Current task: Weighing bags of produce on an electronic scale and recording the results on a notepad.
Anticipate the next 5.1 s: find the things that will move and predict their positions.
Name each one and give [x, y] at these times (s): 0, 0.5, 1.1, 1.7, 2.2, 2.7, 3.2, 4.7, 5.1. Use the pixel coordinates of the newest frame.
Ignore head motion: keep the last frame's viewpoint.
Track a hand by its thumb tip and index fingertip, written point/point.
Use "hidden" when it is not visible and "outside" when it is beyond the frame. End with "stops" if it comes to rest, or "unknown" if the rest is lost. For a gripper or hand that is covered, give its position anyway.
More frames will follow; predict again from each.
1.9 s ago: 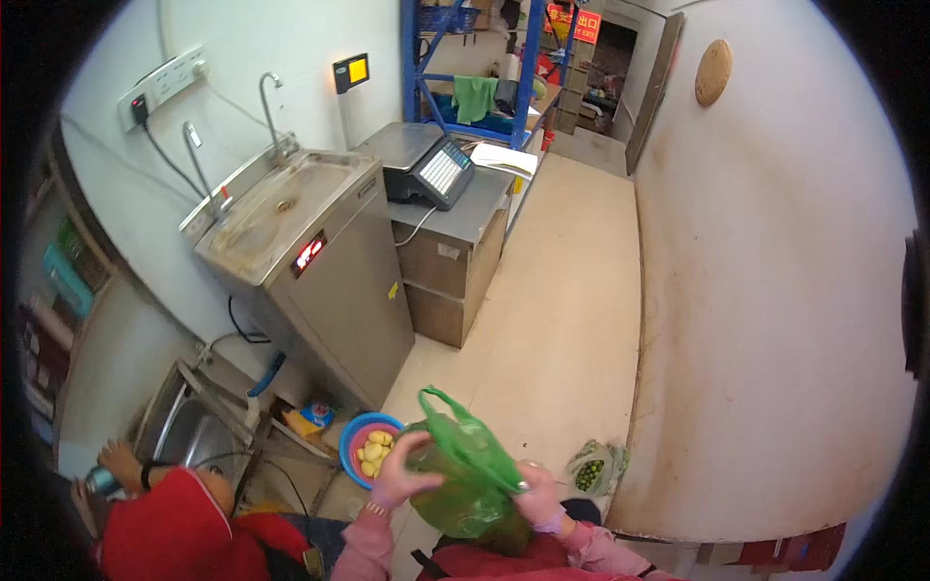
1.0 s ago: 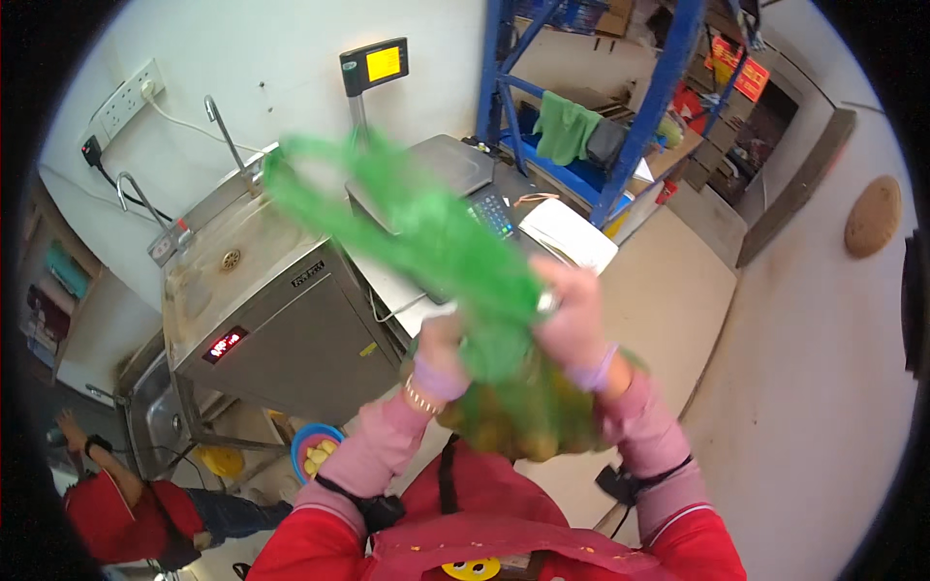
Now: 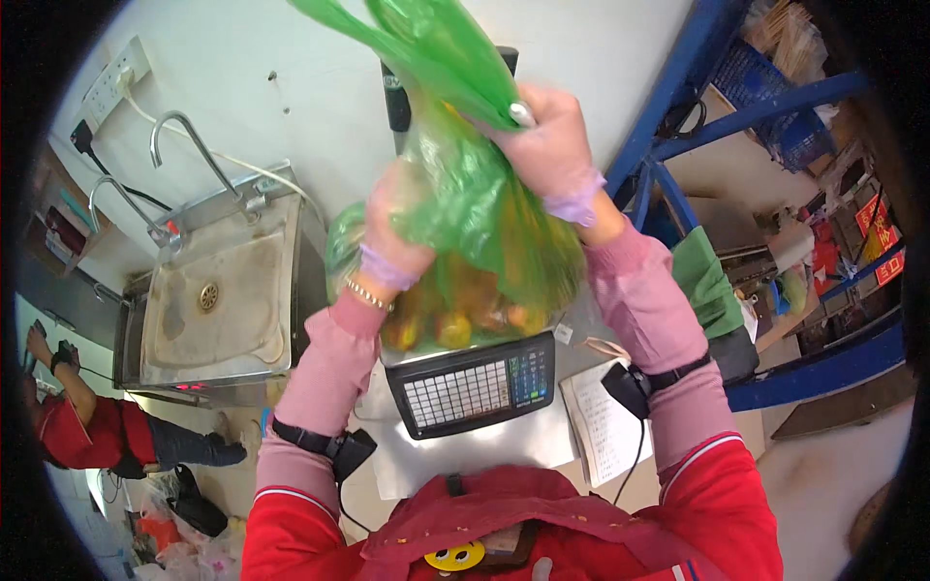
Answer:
green plastic bag of fruit: [468, 254] [503, 284] [471, 282] [501, 281] [544, 292] [491, 283] [493, 288] [492, 290] [482, 286]
white pen: [522, 115] [471, 210] [554, 238] [549, 374] [570, 377] [641, 272] hidden [516, 268] [478, 260]
left hand: [449, 206]/[437, 178] [531, 229]/[506, 193] [533, 242]/[519, 227] [492, 264]/[521, 286] [556, 256]/[556, 299] [433, 274]/[416, 269] [468, 292]/[457, 273] [476, 295]/[483, 265] [487, 299]/[474, 254]
right hand: [471, 116]/[474, 96] [432, 232]/[437, 220] [554, 220]/[511, 193] [558, 269]/[544, 274] [534, 444]/[511, 422] [615, 268]/[591, 270] [460, 160]/[449, 157] [508, 284]/[508, 236] [474, 260]/[484, 245]

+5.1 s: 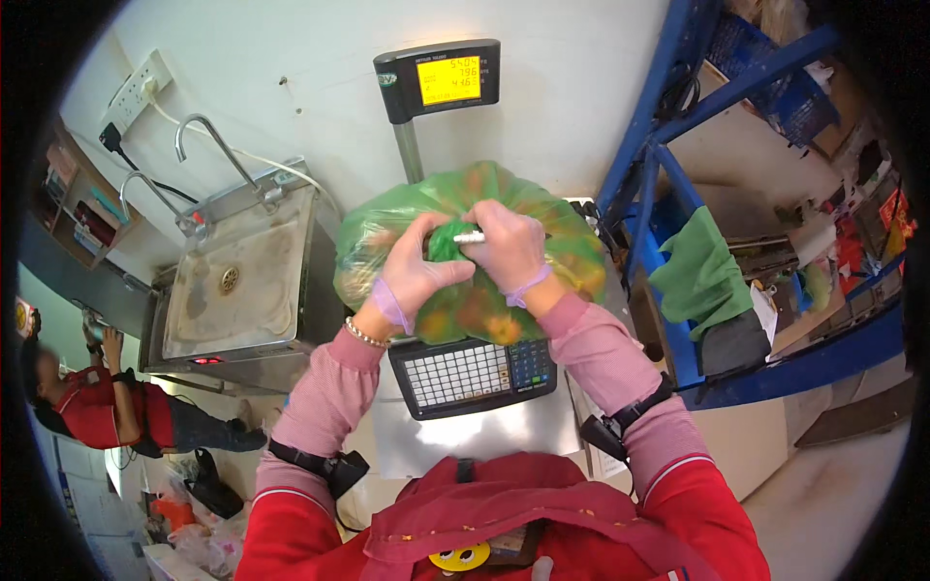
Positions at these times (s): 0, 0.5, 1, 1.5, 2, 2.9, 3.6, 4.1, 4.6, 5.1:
green plastic bag of fruit: [469, 259] [468, 259] [468, 257] [477, 253] [496, 267] [441, 481] outside [242, 571] [203, 494] [166, 512]
white pen: [469, 237] [486, 247] [526, 245] [610, 417] [615, 457] hidden hidden hidden hidden hidden
left hand: [471, 269]/[462, 229] [446, 233]/[451, 217] [397, 277]/[376, 232] [366, 255]/[342, 220] [491, 243]/[489, 175] [448, 494]/[433, 458] outside [218, 553]/[213, 550] outside outside
right hand: [466, 237]/[474, 222] [482, 243]/[476, 221] [514, 264]/[514, 218] [597, 411]/[598, 405] [605, 454]/[606, 449] [518, 452]/[512, 452] outside [228, 554]/[227, 556] [179, 470]/[178, 472] [150, 498]/[151, 497]

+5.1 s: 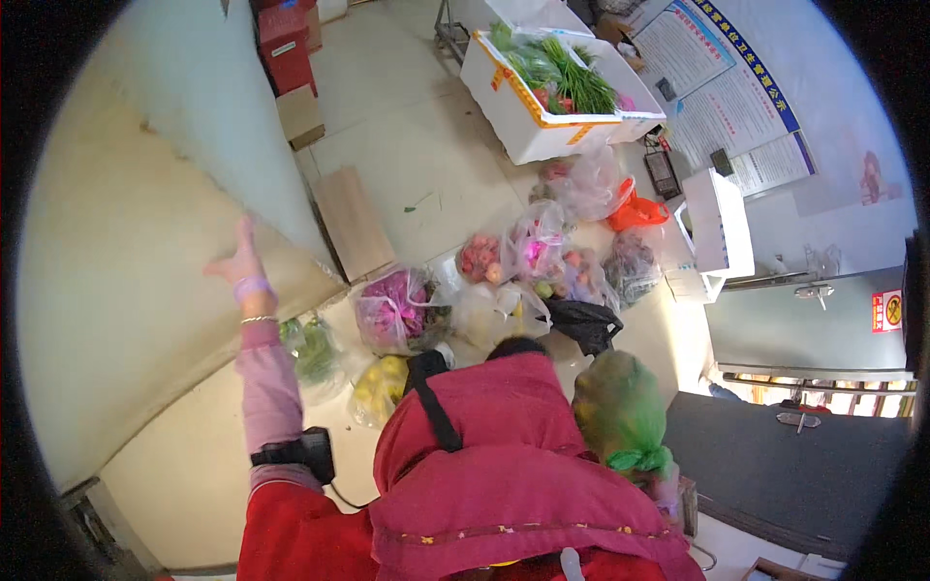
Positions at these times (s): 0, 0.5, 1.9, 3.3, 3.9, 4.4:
green plastic bag of fruit: [622, 411] [598, 232] outside [532, 15] stops
white pen: hidden hidden hidden hidden [372, 19] [361, 43]
left hand: [241, 228]/[213, 270] [227, 248]/[199, 287] [304, 58]/[304, 65] outside outside [475, 70]/[470, 71]
right hand: [644, 461]/[643, 460] [643, 270]/[643, 258] outside outside [381, 17]/[363, 25] [359, 40]/[364, 48]

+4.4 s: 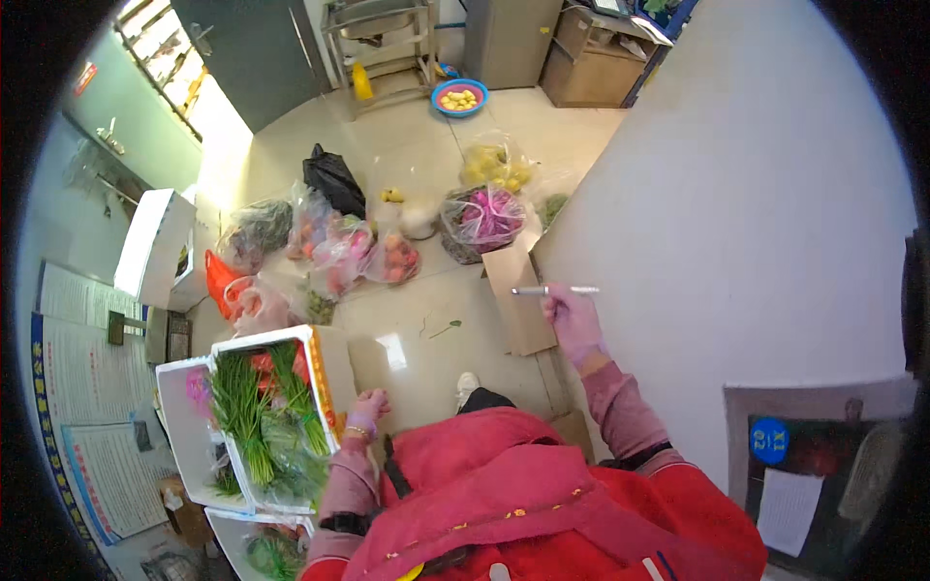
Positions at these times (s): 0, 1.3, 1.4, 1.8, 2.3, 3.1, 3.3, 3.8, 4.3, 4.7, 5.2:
white pen: [555, 290] [543, 167] [550, 157] [585, 101] [623, 38] [679, 47] [675, 34] [658, 24] stops
left hand: [380, 390]/[385, 394] [408, 84]/[409, 91] [410, 71]/[411, 77] [416, 81]/[413, 82] [509, 45]/[506, 49] [653, 26]/[653, 24] [648, 28]/[646, 25] stops
right hand: [560, 287]/[549, 289] [543, 153]/[544, 160] [538, 166]/[540, 172] [578, 100]/[575, 102] [615, 35]/[615, 36] [672, 46]/[671, 46] [669, 33]/[668, 34] [652, 23]/[651, 23] stops

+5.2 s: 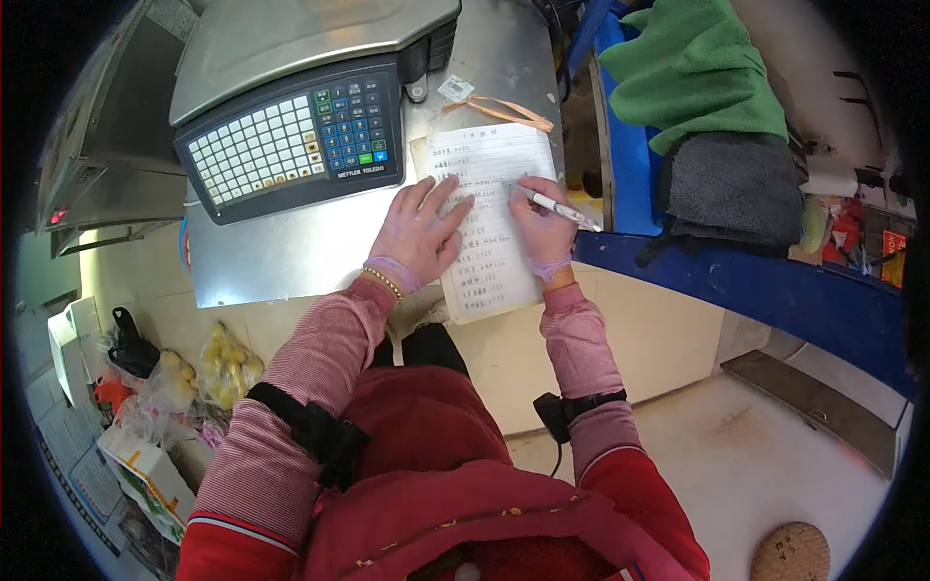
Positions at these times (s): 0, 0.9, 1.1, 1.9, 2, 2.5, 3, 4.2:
white pen: [555, 206] [537, 209] [535, 209] [555, 204] stops

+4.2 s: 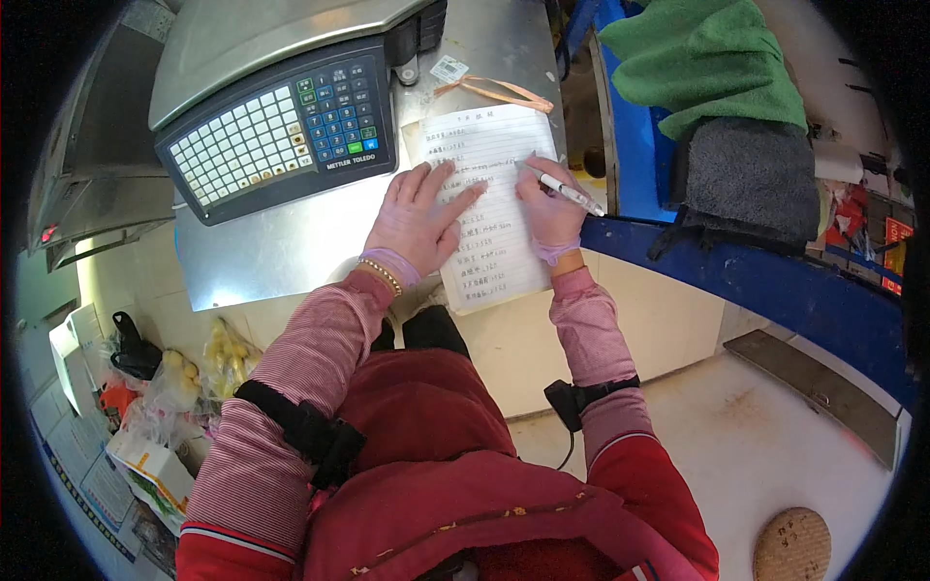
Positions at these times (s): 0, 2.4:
white pen: [562, 189] [381, 362]
right hand: [524, 176]/[529, 166] [334, 350]/[335, 331]

